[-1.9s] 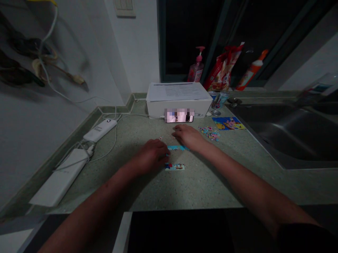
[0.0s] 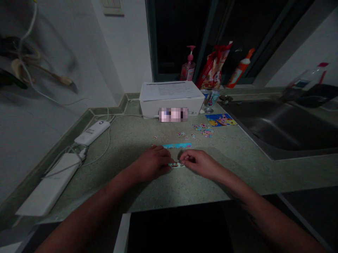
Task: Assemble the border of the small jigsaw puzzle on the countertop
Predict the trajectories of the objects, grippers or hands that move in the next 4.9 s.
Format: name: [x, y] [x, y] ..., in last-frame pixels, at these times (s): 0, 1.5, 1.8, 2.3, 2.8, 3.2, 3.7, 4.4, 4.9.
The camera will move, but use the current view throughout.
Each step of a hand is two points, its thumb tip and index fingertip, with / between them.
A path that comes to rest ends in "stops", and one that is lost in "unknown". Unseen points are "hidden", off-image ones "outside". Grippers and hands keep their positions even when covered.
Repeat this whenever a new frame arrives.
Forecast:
small pale edge puzzle piece: [183, 136] [183, 136] [182, 135] [181, 135] [181, 155] [178, 149] [167, 156] [186, 165] [185, 163]
left hand: [170, 168]/[172, 167] [171, 170]/[176, 168] [155, 147]/[158, 144] [144, 153]/[146, 150] [144, 153]/[144, 152] [152, 150]/[153, 150] [163, 156]/[165, 152] [173, 172]/[176, 170] [172, 172]/[176, 171]
right hand: [183, 162]/[180, 164] [185, 161]/[183, 163] [182, 139]/[180, 140] [185, 136]/[183, 138] [184, 159]/[182, 162] [179, 153]/[178, 156] [168, 158]/[163, 155] [189, 167]/[185, 164] [187, 166]/[184, 164]

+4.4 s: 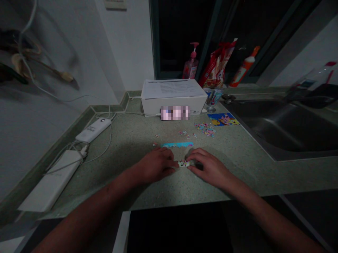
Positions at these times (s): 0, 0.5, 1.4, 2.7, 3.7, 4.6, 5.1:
small pink and white puzzle piece: [154, 145] [154, 145] [154, 145] [154, 144] [172, 154] [194, 159] [194, 158]
left hand: [174, 171]/[177, 169] [173, 171]/[177, 170] [173, 171]/[177, 169] [153, 145]/[152, 147] [170, 155]/[169, 158] [168, 159]/[170, 160] [168, 160]/[170, 161]
right hand: [190, 166]/[186, 163] [188, 165]/[185, 163] [187, 165]/[185, 167] [197, 160]/[193, 158] [173, 158]/[169, 153] [197, 161]/[192, 156] [197, 161]/[191, 156]

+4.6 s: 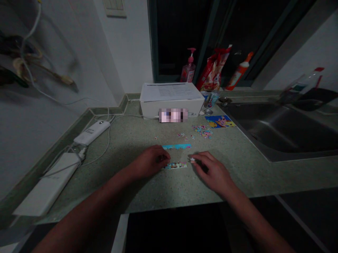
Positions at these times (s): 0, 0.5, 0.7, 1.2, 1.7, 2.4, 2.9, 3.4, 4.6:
small pink and white puzzle piece: [192, 160] [192, 160] [191, 160] [190, 162] [189, 163] [174, 139] [169, 138] stops
left hand: [167, 161]/[169, 161] [166, 162]/[169, 163] [167, 162]/[169, 162] [167, 162]/[169, 163] [167, 162]/[169, 163] [151, 144]/[156, 138] [151, 144]/[155, 140] [156, 148]/[160, 145] [178, 180]/[183, 176]
right hand: [195, 163]/[190, 158] [195, 163]/[190, 158] [194, 163]/[190, 158] [194, 165]/[188, 161] [193, 165]/[187, 161] [175, 140]/[172, 138] [196, 132]/[191, 131] [187, 139]/[184, 137] [186, 139]/[184, 137]

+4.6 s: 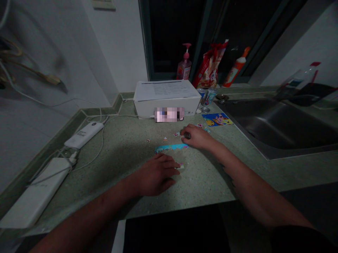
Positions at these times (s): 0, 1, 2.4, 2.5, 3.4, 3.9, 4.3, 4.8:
small pink patterned puzzle piece: [182, 135] [186, 164] stops
small multicolored puzzle piece: [178, 134] [178, 134] [178, 133] [178, 133] [189, 163] stops
left hand: [174, 182]/[180, 178] [174, 183]/[180, 178] [174, 183]/[180, 179] [174, 180]/[179, 178] [177, 187]/[184, 178] [179, 191]/[184, 180] [179, 192]/[184, 179] [173, 169]/[174, 167]
right hand: [183, 139]/[181, 136] [188, 167]/[184, 163] [179, 134]/[177, 132] [179, 135]/[178, 133] [192, 164]/[189, 163] [192, 165]/[190, 164] [191, 166]/[189, 167] [193, 146]/[191, 148]

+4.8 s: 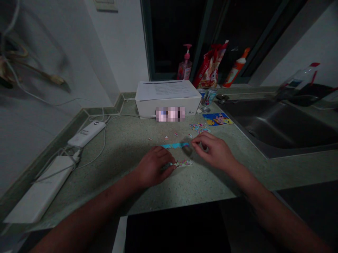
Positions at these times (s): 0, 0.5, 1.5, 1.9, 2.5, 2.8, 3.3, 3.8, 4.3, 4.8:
small dark and white puzzle piece: [150, 140] [150, 139] [166, 149] [168, 151] [184, 137] [192, 146] [188, 149] stops
left hand: [175, 167]/[175, 165] [149, 141]/[151, 137] [163, 149]/[161, 149] [165, 151]/[162, 150] [164, 156]/[168, 151] [168, 161]/[170, 154] [169, 163]/[170, 155] [170, 165]/[172, 156] stops
right hand: [194, 145]/[192, 147] [186, 130]/[183, 131] [169, 153]/[163, 149] [170, 155]/[165, 150] [185, 139]/[183, 136] [194, 147]/[192, 146] [191, 151]/[188, 148] stops

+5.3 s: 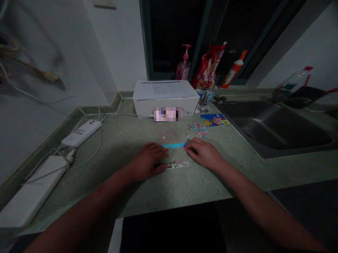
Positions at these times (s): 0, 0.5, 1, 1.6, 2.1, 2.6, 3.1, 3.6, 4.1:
left hand: [168, 167]/[169, 159] [168, 167]/[170, 160] [164, 159]/[166, 154] [166, 162]/[167, 155] [166, 162]/[167, 155] [166, 162]/[168, 156] [166, 162]/[168, 156] [165, 162]/[167, 155] [163, 155]/[165, 152]
right hand: [188, 150]/[186, 150] [188, 149]/[186, 150] [189, 148]/[187, 148] [188, 151]/[187, 148] [188, 150]/[187, 148] [188, 150]/[187, 148] [188, 149]/[184, 145] stops

